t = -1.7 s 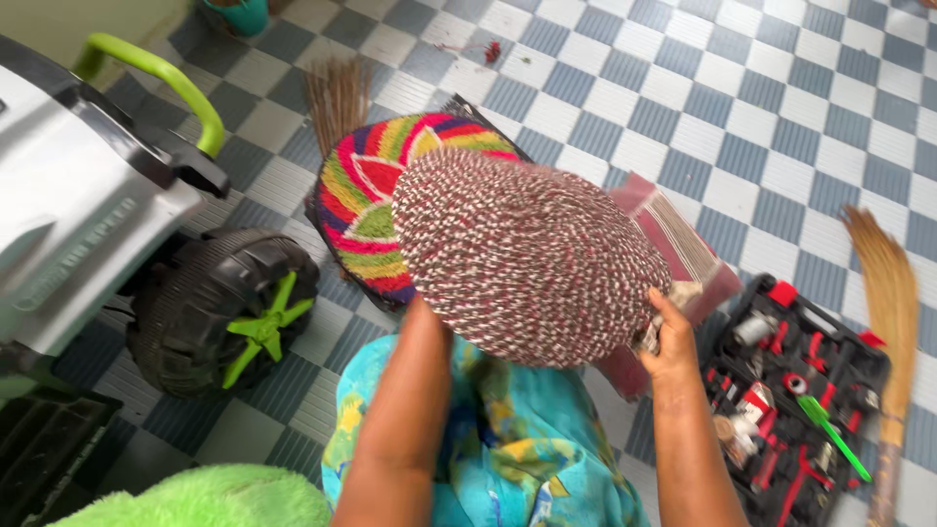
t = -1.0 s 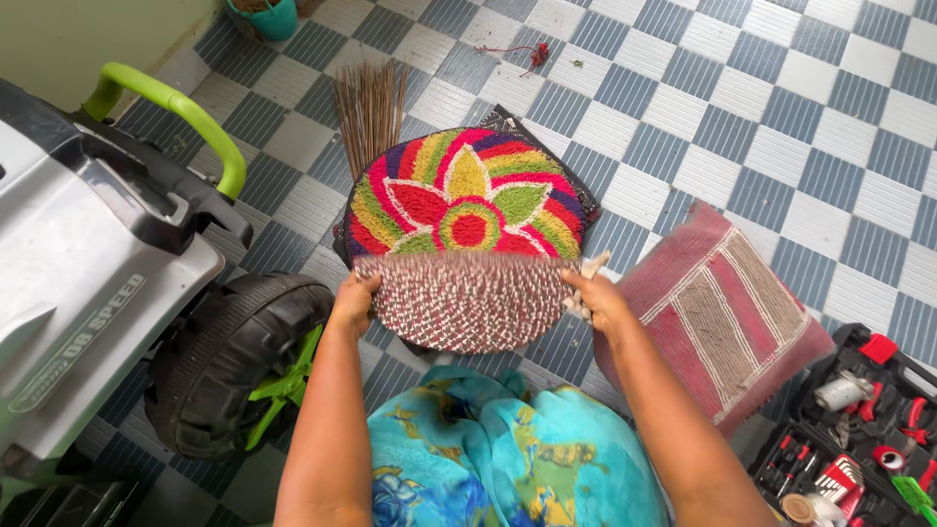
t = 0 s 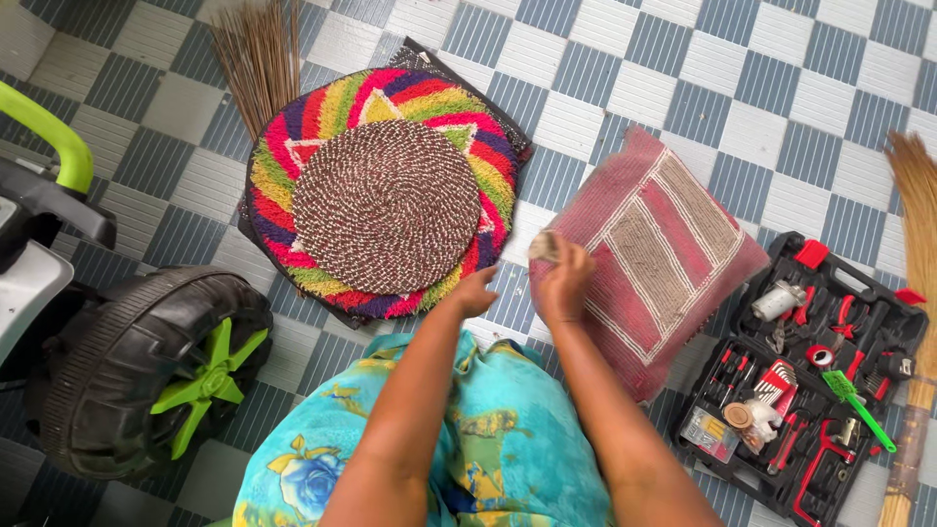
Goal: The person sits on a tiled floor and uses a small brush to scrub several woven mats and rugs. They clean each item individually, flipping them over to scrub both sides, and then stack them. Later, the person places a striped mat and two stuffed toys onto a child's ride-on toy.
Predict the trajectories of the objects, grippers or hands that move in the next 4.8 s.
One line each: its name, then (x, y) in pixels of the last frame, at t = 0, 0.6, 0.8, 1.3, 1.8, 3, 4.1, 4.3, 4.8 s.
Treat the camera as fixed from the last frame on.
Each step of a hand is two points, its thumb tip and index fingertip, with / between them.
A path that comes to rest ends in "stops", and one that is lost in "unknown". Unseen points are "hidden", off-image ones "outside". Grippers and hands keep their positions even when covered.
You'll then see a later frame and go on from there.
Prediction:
pink rectangular mat with beige stripes: (651, 261) (651, 261) (668, 273) (715, 300) (804, 270) (680, 324) (652, 327) (656, 336) (697, 341)
maroon mat with orange leaves: hidden hidden hidden hidden (654, 309) (715, 205) stops
small beige scrubbing rag: (545, 247) (555, 267) hidden hidden hidden (531, 321) (616, 266) (664, 271) (749, 264)
left hand: (497, 296)/(496, 267) (519, 311)/(516, 281) (558, 299)/(522, 266) (593, 285)/(593, 279) (590, 301)/(572, 300) (519, 334)/(505, 326) (493, 356)/(485, 342) (508, 361)/(508, 338) (604, 396)/(617, 379)
right hand: (553, 266)/(553, 237) (555, 316)/(564, 276) (600, 299)/(609, 284) (677, 306)/(677, 288) (881, 270)/(882, 267) (541, 348)/(533, 327) (628, 270)/(634, 282) (659, 278)/(674, 273) (656, 264)/(678, 269)

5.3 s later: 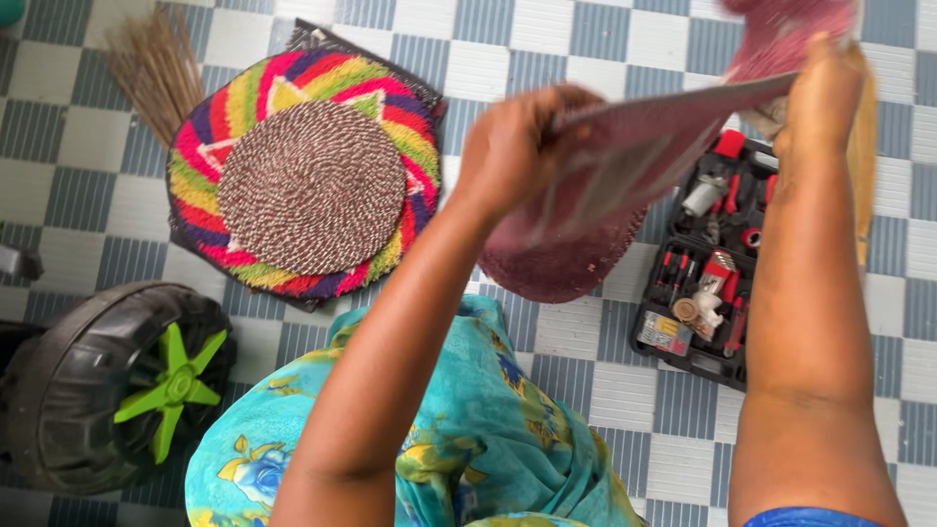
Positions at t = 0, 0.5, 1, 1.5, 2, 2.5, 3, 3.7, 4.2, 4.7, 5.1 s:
pink rectangular mat with beige stripes: (651, 146) (636, 164) (574, 194) (570, 199) (564, 207) (573, 211) (582, 208) (572, 195) (576, 201) (603, 180) (568, 124)
small beige scrubbing rag: (767, 114) (631, 265) (585, 296) (511, 234) (658, 236) (520, 175) (696, 215) (612, 331) (608, 321) (681, 263) (670, 168)
left hand: (588, 142)/(588, 104) (486, 206)/(490, 200) (491, 238)/(464, 237) (481, 246)/(475, 247) (486, 236)/(476, 233) (480, 251)/(470, 240) (480, 250)/(469, 241) (483, 236)/(473, 241) (488, 234)/(482, 232) (493, 172)/(492, 167) (367, 121)/(377, 109)
right hand: (817, 32)/(792, 56) (683, 227)/(663, 228) (581, 276)/(596, 285) (510, 253)/(497, 230) (649, 243)/(658, 221) (504, 195)/(493, 182) (692, 203)/(699, 202) (616, 318)/(628, 312) (632, 312)/(658, 284) (714, 235)/(734, 213) (700, 110)/(715, 70)

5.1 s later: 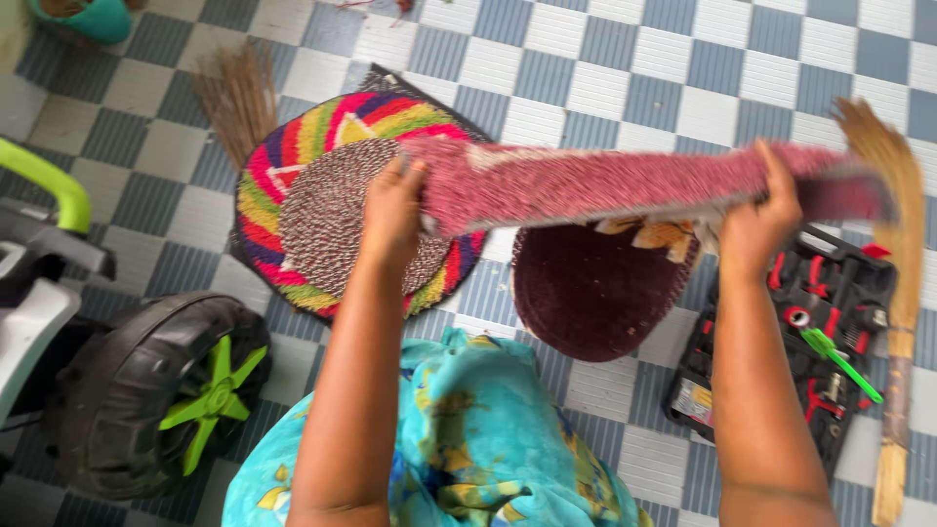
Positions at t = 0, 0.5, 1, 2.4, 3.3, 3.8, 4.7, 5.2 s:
pink rectangular mat with beige stripes: (615, 183) (406, 147) (336, 189) (385, 224) stops
maroon mat with orange leaves: (600, 278) (600, 278) (600, 278) (624, 246) (627, 299) (633, 334) (633, 344) (632, 348)
small beige scrubbing rag: (710, 231) (499, 145) (441, 227) (607, 275) (578, 320) (569, 310) (600, 313) (654, 322)
left hand: (422, 165)/(432, 155) (237, 186)/(242, 168) (217, 256)/(214, 241) (593, 312)/(547, 285) (529, 294)/(516, 282) (542, 319)/(527, 308) (532, 316)/(528, 296) (524, 319)/(524, 295)
right hand: (743, 179)/(760, 144) (510, 97)/(494, 57) (444, 193)/(435, 162) (618, 298)/(622, 279) (579, 347)/(579, 344) (566, 339)/(576, 314) (621, 332)/(626, 302) (657, 321)/(653, 339)

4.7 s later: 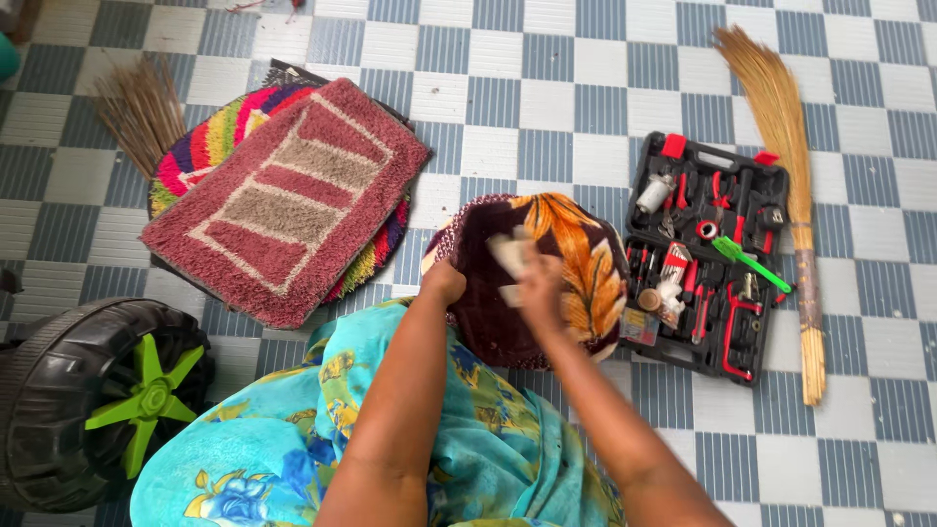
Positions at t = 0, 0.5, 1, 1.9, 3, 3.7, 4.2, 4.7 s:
maroon mat with orange leaves: (537, 278) (531, 278) (529, 278) (534, 282) (538, 263) (542, 247) stops
small beige scrubbing rag: (511, 258) (563, 261) (545, 264) (661, 286) (533, 331) (556, 307) (526, 278) (495, 247)
left hand: (454, 275)/(451, 258) (443, 275)/(443, 255) (452, 273)/(439, 267) (444, 269)/(446, 257) (456, 272)/(454, 263) (472, 260)/(461, 261) (465, 260)/(458, 258) (464, 264)/(454, 258)
right hand: (533, 273)/(532, 243) (563, 258)/(566, 279) (552, 249)/(545, 238) (644, 295)/(657, 271) (524, 332)/(526, 313) (558, 310)/(552, 296) (536, 356)/(546, 345) (488, 258)/(485, 238)

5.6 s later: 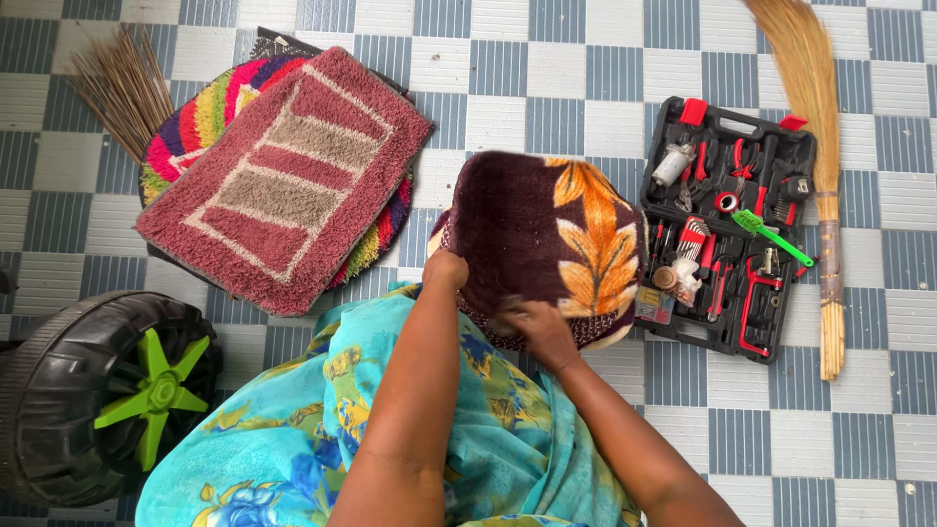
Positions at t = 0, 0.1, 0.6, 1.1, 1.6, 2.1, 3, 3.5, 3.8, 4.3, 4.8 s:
maroon mat with orange leaves: (545, 240) (545, 241) (543, 237) (543, 237) (525, 240) (522, 248) (537, 256) (533, 256) (533, 252) (533, 253) (518, 247)
small beige scrubbing rag: (509, 309) (545, 315) (521, 231) (640, 272) (528, 262) (649, 271) (556, 201) (570, 224) (462, 247) (619, 249) (644, 269)
left hand: (460, 259)/(451, 257) (457, 259)/(450, 256) (451, 260)/(449, 253) (449, 256)/(446, 248) (434, 249)/(423, 236) (442, 257)/(418, 250) (440, 252)/(435, 245) (442, 245)/(432, 248) (440, 244)/(432, 244) (439, 238)/(429, 236) (427, 238)/(418, 240)
right hand: (527, 324)/(512, 319) (547, 328)/(543, 324) (530, 255)/(529, 233) (635, 271)/(641, 279) (548, 286)/(542, 269) (635, 284)/(650, 266) (548, 197)/(556, 217) (579, 227)/(575, 231) (480, 270)/(460, 246) (612, 252)/(604, 263) (643, 279)/(656, 273)

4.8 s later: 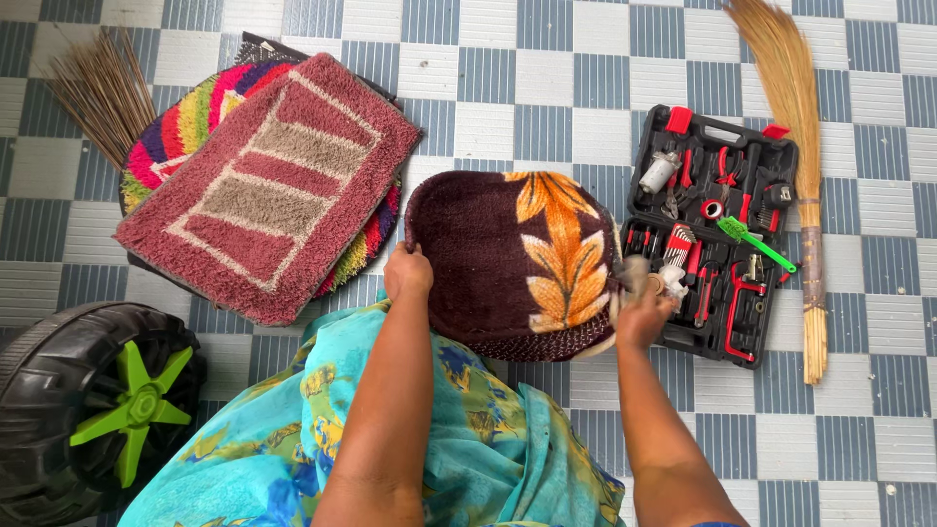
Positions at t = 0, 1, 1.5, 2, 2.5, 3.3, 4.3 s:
maroon mat with orange leaves: (509, 253) (520, 263) (516, 265) (519, 263) (442, 229) (244, 181) (265, 197)
maroon and white round braided mat: (533, 346) (533, 346) (533, 346) (533, 346) (533, 346) (533, 346) (478, 306)
small beige scrubbing rag: (634, 275) (423, 228) (586, 211) (614, 288) (568, 225) (354, 164) (539, 274)
left hand: (417, 244)/(409, 246) (419, 261)/(415, 247) (420, 264)/(415, 250) (428, 273)/(419, 264) (341, 243)/(329, 242) (207, 290)/(182, 272) (470, 295)/(445, 272)
right hand: (633, 285)/(646, 279) (451, 243)/(433, 218) (596, 206)/(602, 215) (606, 292)/(626, 289) (552, 231)/(561, 222) (354, 171)/(358, 151) (545, 300)/(548, 271)

